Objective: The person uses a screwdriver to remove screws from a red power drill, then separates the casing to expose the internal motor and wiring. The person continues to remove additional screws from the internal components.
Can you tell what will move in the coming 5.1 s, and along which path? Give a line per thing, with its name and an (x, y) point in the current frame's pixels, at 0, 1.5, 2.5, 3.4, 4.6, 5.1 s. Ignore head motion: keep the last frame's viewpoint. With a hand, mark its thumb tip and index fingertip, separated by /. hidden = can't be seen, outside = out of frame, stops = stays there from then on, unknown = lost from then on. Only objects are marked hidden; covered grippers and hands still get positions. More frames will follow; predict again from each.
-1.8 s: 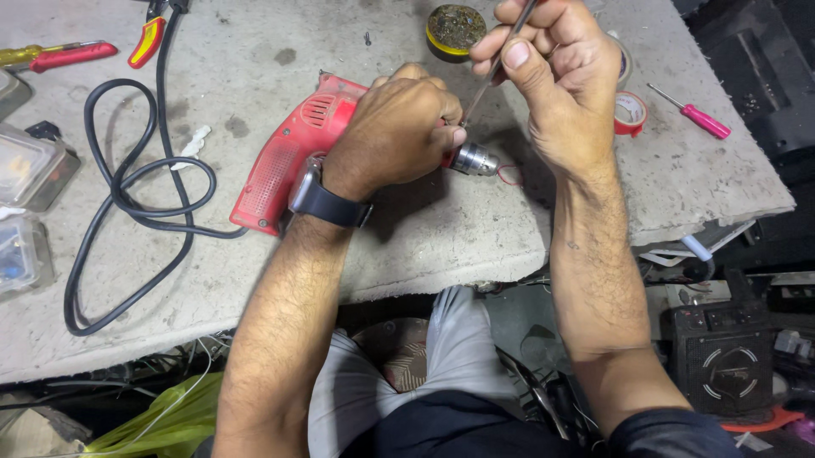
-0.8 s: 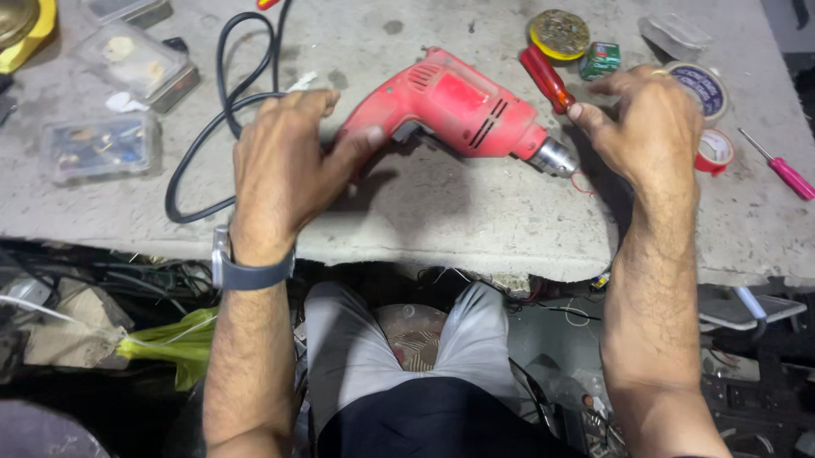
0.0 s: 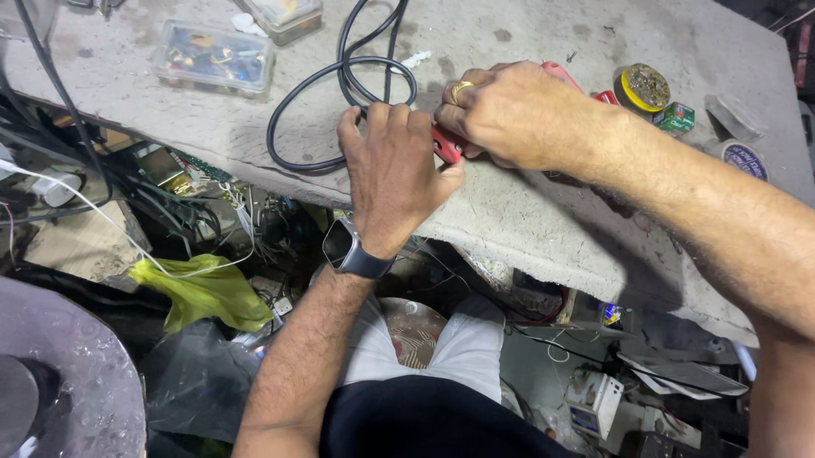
red power drill body with motor and cord: (509, 121) (541, 102) (550, 105) (559, 115) (560, 91) (543, 87)
red drill casing half with chuck: (541, 95) (566, 96) (579, 101) (580, 118) (586, 87) (558, 79)
large red-handled screwdriver: (609, 100) hidden hidden (664, 163) outside outside
left hand: (457, 160)/(422, 135) (476, 164)/(456, 107) (496, 141)/(491, 148) (497, 145)/(499, 132) (559, 89)/(553, 54) (514, 88)/(503, 54)
right hand: (477, 143)/(458, 119) (548, 145)/(611, 67) (567, 155)/(626, 82) (631, 166)/(651, 152) outside outside

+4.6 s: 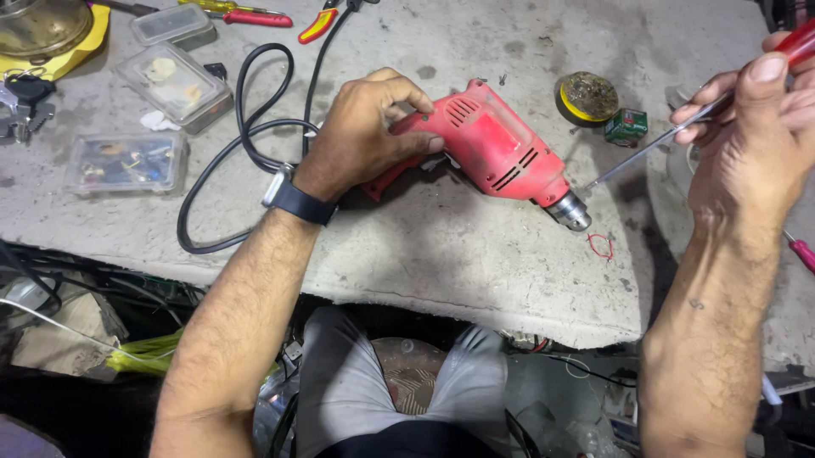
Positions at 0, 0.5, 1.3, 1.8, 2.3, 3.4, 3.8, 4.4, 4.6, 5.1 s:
red power drill body with motor and cord: (469, 137) (429, 138) (417, 135) (404, 139) (404, 139) (427, 136) (442, 138) (457, 156) stops
red drill casing half with chuck: (484, 137) (442, 137) (432, 133) (419, 142) (416, 138) (447, 139) (460, 143) (473, 159) stops
large red-handled screwdriver: (745, 87) hidden hidden outside hidden hidden hidden hidden hidden hidden
small dark casing screw: hidden hidden hidden hidden (413, 124) (546, 130) (511, 104) (462, 87) stops
left hand: (447, 149)/(433, 111) (399, 155)/(378, 122) (396, 150)/(373, 119) (393, 155)/(372, 122) (392, 158)/(368, 125) (409, 169)/(390, 118) (419, 173)/(405, 113) (429, 186)/(418, 128) (428, 188)/(414, 141) (429, 193)/(413, 137)
right hand: (751, 74)/(759, 53) (498, 44)/(548, 21) (445, 49)/(498, 6) (389, 88)/(415, 78) (380, 85)/(391, 38) (666, 13)/(650, 23) (646, 36)/(687, 18) (726, 71)/(676, 99) (731, 100)/(726, 103) (639, 137)/(675, 120)

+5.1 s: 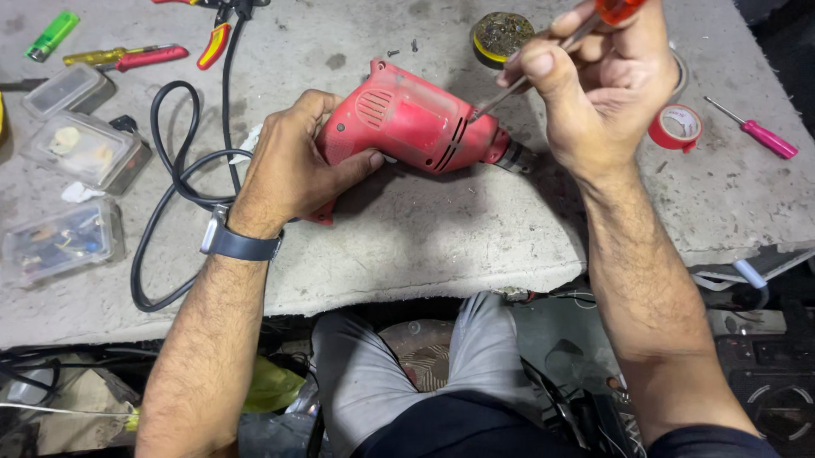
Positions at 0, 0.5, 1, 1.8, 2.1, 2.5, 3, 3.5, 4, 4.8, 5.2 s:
red power drill body with motor and cord: (388, 122) (366, 118) (339, 165) (287, 217) (292, 215) (299, 205) (314, 213) (297, 165) (309, 165) (305, 107) (284, 121)
red drill casing half with chuck: (407, 121) (385, 112) (350, 160) (280, 181) (297, 213) (289, 214) (335, 183) (344, 126) (429, 81) hidden hidden
large red-handled screwdriver: (579, 32) (583, 37) (444, 100) stops
left hand: (378, 162)/(347, 114) (358, 154)/(324, 117) (266, 137)/(272, 162) (270, 248)/(200, 189) (270, 239)/(273, 231) (273, 247)/(277, 225) (266, 257)/(272, 238) (265, 231)/(261, 198) (267, 232)/(263, 199) (273, 194)/(269, 170) (275, 210)/(262, 188)
right hand: (539, 48)/(569, 21) (561, 13)/(564, 35) (449, 144)/(464, 105) (305, 266)/(235, 235) (307, 249)/(237, 220) (278, 234)/(215, 171) (409, 233)/(421, 127) (425, 199)/(423, 112) (527, 110)/(485, 82) unknown

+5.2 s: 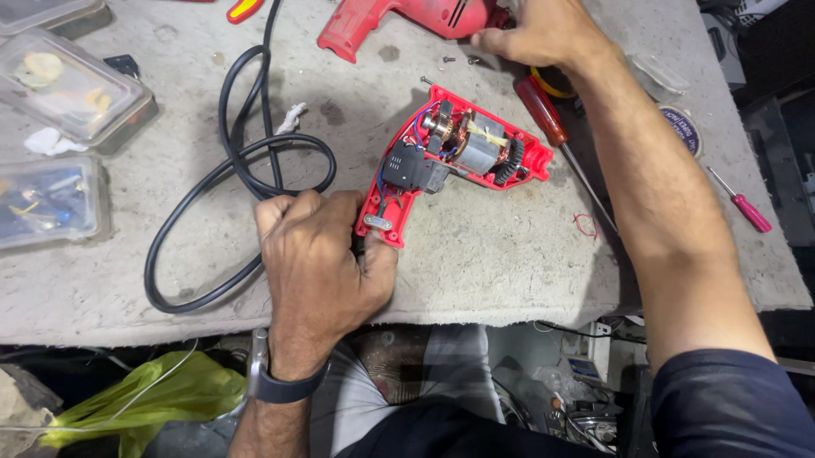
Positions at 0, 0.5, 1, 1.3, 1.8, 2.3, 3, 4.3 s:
red power drill body with motor and cord: (443, 150) (468, 219) (481, 228) (480, 228) (495, 289) (529, 297) (493, 369) (462, 278)
large red-handled screwdriver: (563, 144) (563, 144) (563, 144) (563, 144) (563, 144) (563, 144) (781, 263) (568, 417)
left hand: (380, 235)/(368, 207) (427, 334)/(404, 309) (437, 366)/(416, 341) (440, 366)/(420, 367) (444, 379)/(423, 380) (424, 394)/(427, 379) (375, 452)/(365, 415) (445, 350)/(391, 328)

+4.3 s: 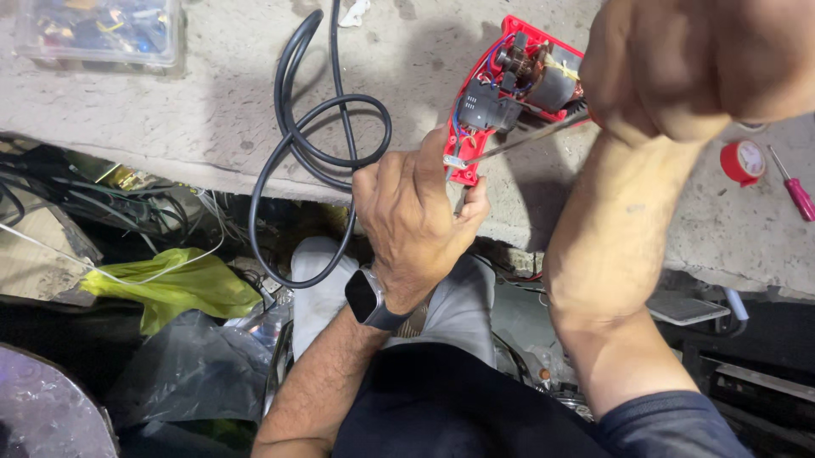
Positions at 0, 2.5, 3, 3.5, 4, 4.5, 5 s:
red power drill body with motor and cord: (512, 87) (506, 97) (522, 113) (566, 132) stops
large red-handled screwdriver: (599, 112) (588, 81) (613, 74) (635, 68) (651, 102) (674, 144) (621, 98)
left hand: (476, 180)/(441, 121) (499, 148)/(505, 154) (497, 146)/(515, 140) (607, 76)/(584, 54) (697, 129)/(680, 59) (708, 201)/(707, 105) (561, 193)/(562, 147)
right hand: outside/(704, 3) outside/(683, 60) unknown

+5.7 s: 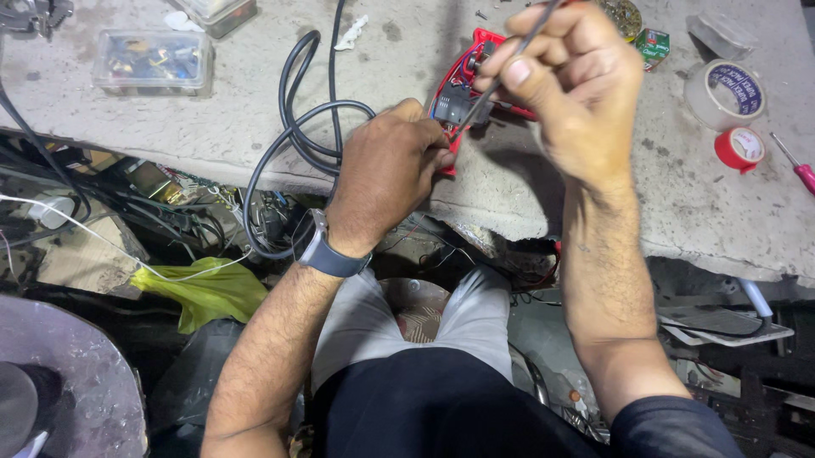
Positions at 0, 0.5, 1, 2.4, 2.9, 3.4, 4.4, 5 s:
red power drill body with motor and cord: (478, 89) (493, 80) (478, 80) (455, 82) (448, 71) (452, 72) (466, 87) (475, 93)
large red-handled screwdriver: (541, 23) outside (566, 9) (474, 40) (442, 8) (442, 17) (443, 15) (463, 20)
small silver cord clamp screw: (448, 144) hidden hidden (407, 73) stops
left hand: (454, 156)/(444, 147) (459, 130)/(440, 137) (426, 60)/(411, 53) (439, 157)/(410, 110) (441, 159)/(372, 74) (436, 152)/(385, 79) (440, 101)/(412, 105) (425, 124)/(431, 112)
right hand: (513, 59)/(522, 28) (579, 20)/(602, 1) (509, 56)/(537, 31) outside outside outside (406, 83)/(430, 62) (427, 82)/(438, 57)

